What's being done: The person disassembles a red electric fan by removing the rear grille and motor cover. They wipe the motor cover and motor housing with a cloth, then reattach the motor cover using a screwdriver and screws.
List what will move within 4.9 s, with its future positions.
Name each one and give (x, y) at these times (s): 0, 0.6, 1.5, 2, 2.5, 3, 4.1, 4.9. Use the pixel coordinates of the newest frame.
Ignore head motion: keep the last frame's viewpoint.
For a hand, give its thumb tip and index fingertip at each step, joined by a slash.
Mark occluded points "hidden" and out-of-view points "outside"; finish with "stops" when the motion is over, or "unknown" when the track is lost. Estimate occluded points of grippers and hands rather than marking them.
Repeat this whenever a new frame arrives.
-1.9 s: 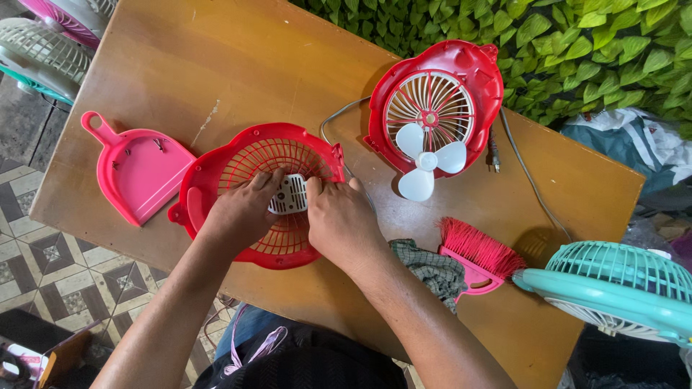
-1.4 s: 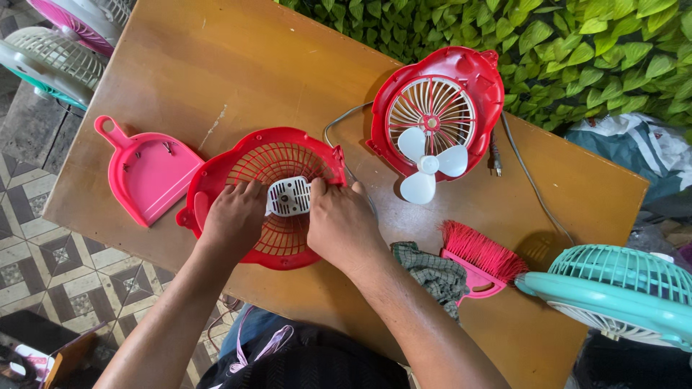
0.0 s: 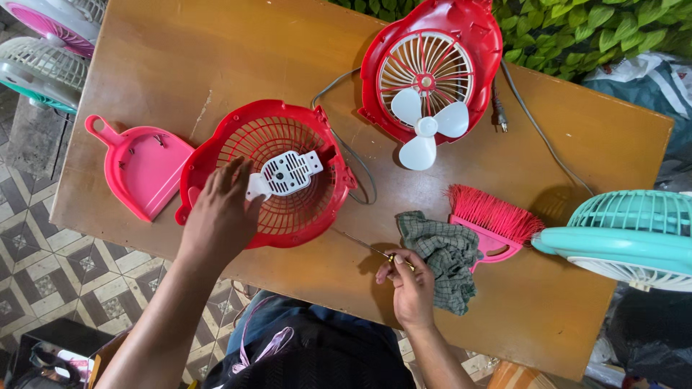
yellow and black screwdriver: (381, 254) (347, 251) (342, 253) (346, 256) (310, 268) (213, 245) (221, 199) hidden
red rear fan grille housing: (268, 174) (255, 182) (255, 182) (255, 182) (255, 182) (255, 182) (260, 187) (259, 187)
left hand: (258, 197)/(242, 164) (131, 164)/(134, 148) (144, 147)/(141, 145) (138, 160)/(129, 166) (180, 243)/(190, 245) (210, 233)/(222, 233) (176, 227)/(191, 229) (175, 227)/(190, 230)
right hand: (397, 255)/(385, 251) (345, 248)/(340, 248) (340, 252)/(338, 250) (345, 256)/(345, 254) (298, 267)/(304, 261) (212, 255)/(211, 238) (234, 215)/(232, 203) (227, 207)/(228, 207)

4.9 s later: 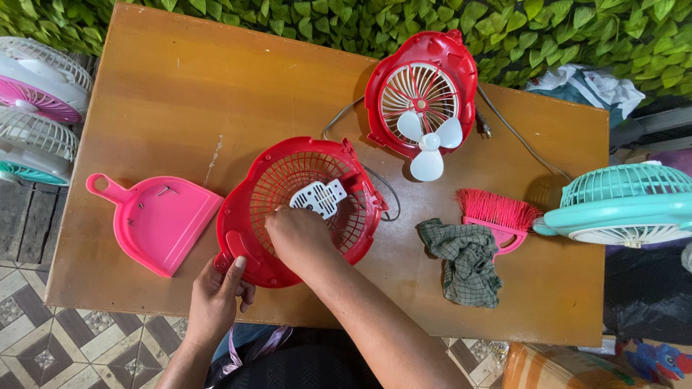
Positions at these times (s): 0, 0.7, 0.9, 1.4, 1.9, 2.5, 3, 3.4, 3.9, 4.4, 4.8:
yellow and black screwdriver: hidden hidden hidden (273, 228) (273, 229) (270, 235) (277, 230) (286, 226) (300, 218) (297, 220) (295, 220)
right hand: (281, 232)/(282, 232) (273, 229)/(275, 233) (281, 232)/(283, 229) (288, 232)/(288, 225) (286, 231)/(289, 226) (283, 236)/(284, 233) (293, 235)/(285, 218) (292, 235)/(280, 216) (288, 226)/(301, 215) stops

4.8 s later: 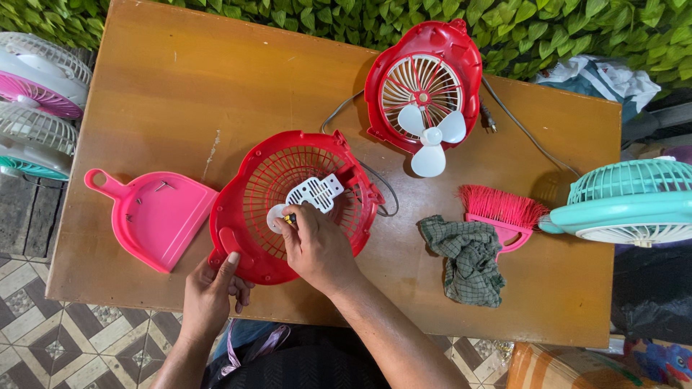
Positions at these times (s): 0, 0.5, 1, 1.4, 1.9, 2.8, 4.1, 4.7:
right hand: (278, 221)/(289, 214) (275, 217)/(292, 214) (280, 213)/(305, 214) (261, 222)/(280, 226) (258, 244)/(268, 234) (256, 242)/(273, 220) (243, 242)/(264, 213) (244, 249)/(260, 221)

